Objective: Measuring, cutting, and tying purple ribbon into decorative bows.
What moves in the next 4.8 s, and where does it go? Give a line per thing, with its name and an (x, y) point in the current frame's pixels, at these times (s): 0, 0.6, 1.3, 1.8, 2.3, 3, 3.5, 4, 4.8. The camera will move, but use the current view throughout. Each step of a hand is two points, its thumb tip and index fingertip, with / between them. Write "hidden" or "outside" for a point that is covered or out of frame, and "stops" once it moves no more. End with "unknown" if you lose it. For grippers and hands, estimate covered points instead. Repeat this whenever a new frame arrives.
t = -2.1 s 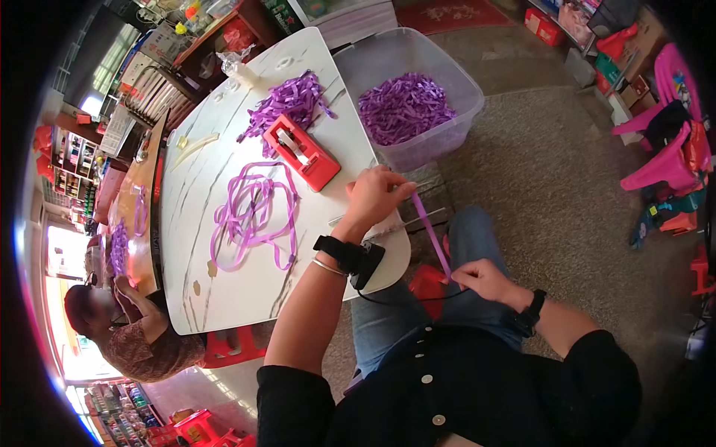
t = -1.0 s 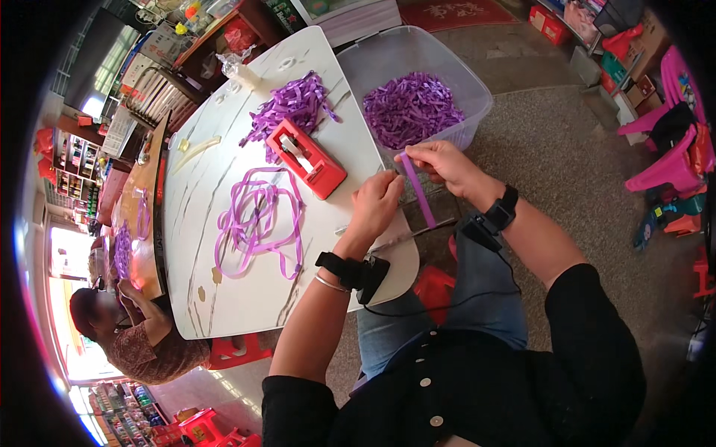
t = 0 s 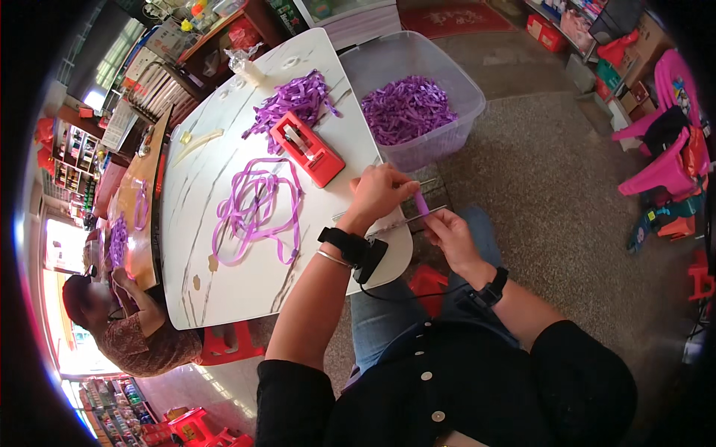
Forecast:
left hand: (413, 189)/(408, 188) (410, 181)/(405, 180) (411, 226)/(430, 222) (416, 237)/(426, 225) (416, 234)/(421, 225) (415, 239)/(419, 232) (414, 241)/(428, 223) stops
right hand: (429, 217)/(426, 224) (427, 219)/(424, 219) (432, 215)/(430, 222) (340, 135)/(343, 133) (298, 143)/(308, 148) (346, 163)/(355, 157) (421, 195)/(433, 198) (425, 203)/(433, 195) (421, 202)/(410, 205)

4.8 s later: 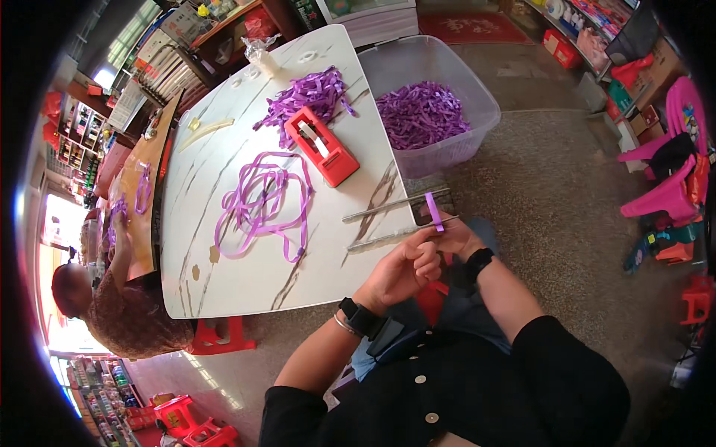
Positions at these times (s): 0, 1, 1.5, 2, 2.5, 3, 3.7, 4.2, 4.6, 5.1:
right hand: (432, 209)/(420, 210) (440, 199)/(433, 208) (449, 199)/(445, 207) (443, 205)/(437, 211) (452, 198)/(448, 206) (451, 200)/(449, 206) (444, 209)/(438, 214) (429, 210)/(421, 220) (434, 201)/(428, 216) (434, 209)/(449, 208)

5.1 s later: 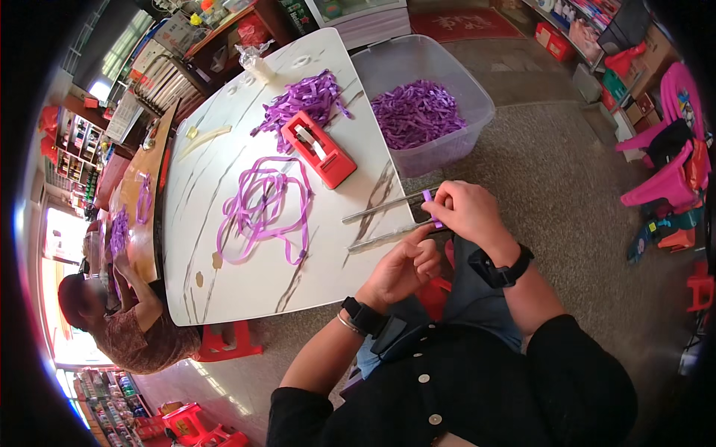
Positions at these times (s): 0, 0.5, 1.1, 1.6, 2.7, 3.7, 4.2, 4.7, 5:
purple ribbon: (432, 208) (432, 209) (430, 210) (430, 209) (533, 181) (423, 121) (355, 96) stops
purple ribbon: hidden hidden hidden hidden hidden hidden (316, 205) (279, 206) (258, 200)
left hand: (423, 249)/(441, 225) (421, 250)/(441, 225) (419, 251)/(440, 225) (421, 245)/(442, 224) (431, 249)/(454, 234) (292, 259)/(302, 251) (312, 253)/(321, 240) (293, 252)/(299, 238) (296, 239)/(298, 221)
right hand: (430, 208)/(445, 206) (435, 204)/(432, 208) (430, 206)/(417, 212) (436, 194)/(417, 201) (536, 173)/(529, 172) (294, 88)/(302, 91) (314, 192)/(309, 191) (257, 192)/(263, 191) (235, 178)/(240, 182)

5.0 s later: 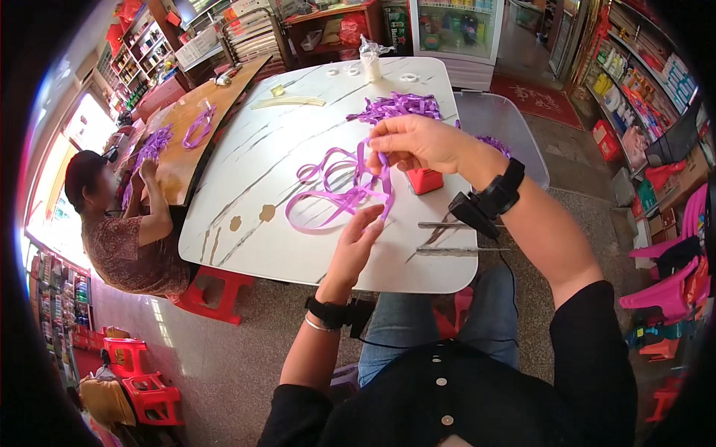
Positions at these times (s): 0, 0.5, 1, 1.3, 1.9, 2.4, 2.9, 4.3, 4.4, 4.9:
purple ribbon: (383, 170) (419, 66) (445, 100) (511, 104) (640, 207) (508, 287) (486, 290) (492, 292) (492, 292) (487, 287)
tangle of purple ribbon loops: (336, 190) (348, 189) (352, 195) (354, 195) (356, 202) stops
left hand: (379, 222)/(381, 209) (347, 206)/(343, 193) (421, 240)/(416, 208) (350, 210)/(356, 220) (307, 208)/(298, 204) (493, 292)/(506, 267) (487, 297)/(494, 286) (483, 287)/(490, 277) stops
right hand: (374, 142)/(371, 148) (458, 17)/(430, 14) (442, 19)/(413, 18) (583, 24)/(551, 6) (673, 189)/(669, 153) (520, 294)/(516, 250) (501, 301)/(504, 272) (497, 279)/(487, 279) (498, 279)/(487, 279) (500, 279)/(493, 271)

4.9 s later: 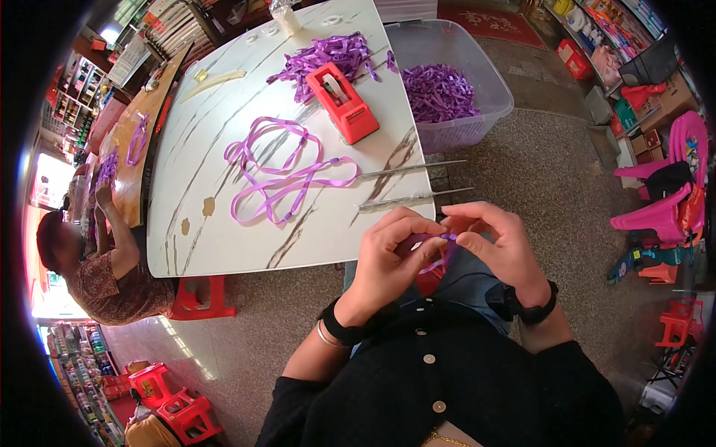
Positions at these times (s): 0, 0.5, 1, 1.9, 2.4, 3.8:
purple ribbon: (443, 244) (439, 249) (432, 254) (439, 207) (449, 223) (445, 221)
left hand: (439, 242)/(438, 232) (428, 224)/(442, 253) (432, 224)/(439, 268) (446, 225)/(445, 223) (438, 242)/(447, 229) (451, 240)/(447, 233)
right hand: (458, 233)/(448, 222) (459, 249)/(462, 243) (458, 255)/(459, 251) (457, 218)/(466, 215) (459, 221)/(453, 238) (467, 230)/(472, 227)

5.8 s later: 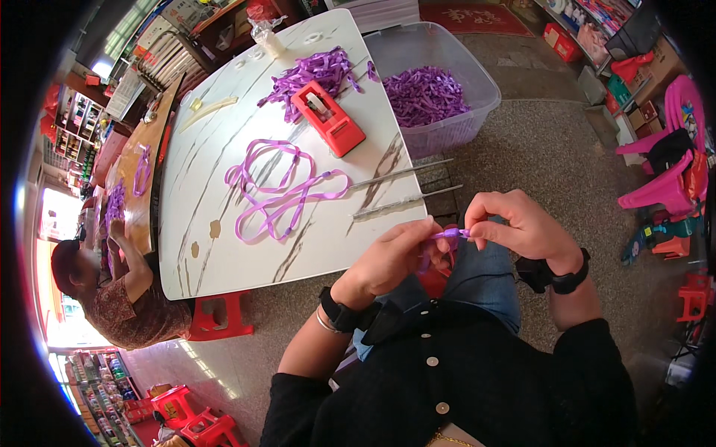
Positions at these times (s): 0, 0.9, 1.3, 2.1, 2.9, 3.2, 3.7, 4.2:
purple ribbon: (449, 235) (449, 236) (443, 231) (460, 199) (491, 235) (489, 243) (485, 245) (474, 206)
left hand: (429, 220)/(446, 247) (435, 239)/(431, 246) (368, 243)/(373, 259) (329, 250)/(352, 263) (482, 236)/(488, 255) (479, 246)/(483, 258) (476, 257)/(474, 256) (467, 214)/(466, 214)
right hand: (473, 234)/(477, 234) (466, 229)/(472, 234) (522, 200)/(526, 213) (553, 170)/(550, 187) (509, 231)/(509, 235) (508, 232)/(510, 235) (497, 239)/(502, 243) (491, 220)/(484, 203)

